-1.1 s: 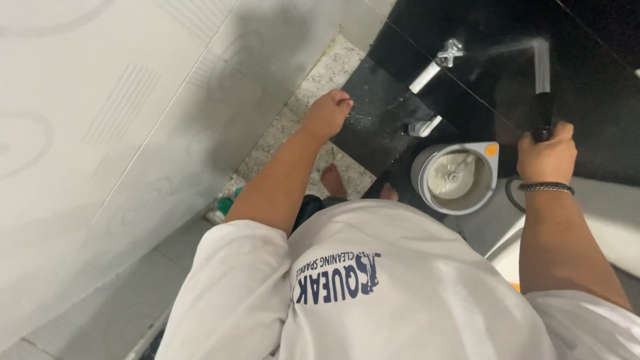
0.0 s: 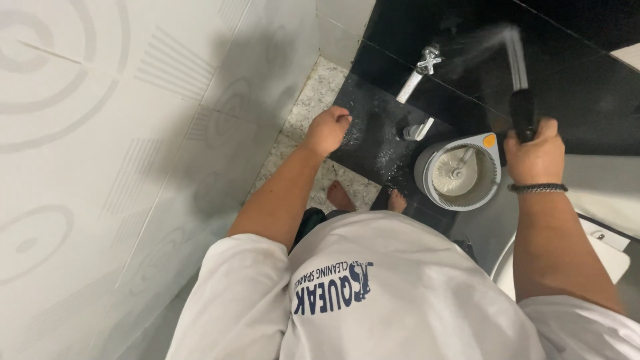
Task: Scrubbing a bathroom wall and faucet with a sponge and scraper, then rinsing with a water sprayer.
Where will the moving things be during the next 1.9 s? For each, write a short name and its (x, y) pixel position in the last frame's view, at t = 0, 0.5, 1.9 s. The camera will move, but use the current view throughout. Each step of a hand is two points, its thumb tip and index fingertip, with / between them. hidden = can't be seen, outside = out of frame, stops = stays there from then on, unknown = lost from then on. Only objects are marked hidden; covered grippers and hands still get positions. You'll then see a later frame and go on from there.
handheld water sprayer with black hose: (522, 108) (477, 153) (573, 260)
left hand: (349, 117)/(345, 112) (489, 136)/(477, 131) (567, 281)/(582, 247)
right hand: (513, 138)/(534, 129) (459, 162)/(486, 135) (537, 218)/(523, 214)

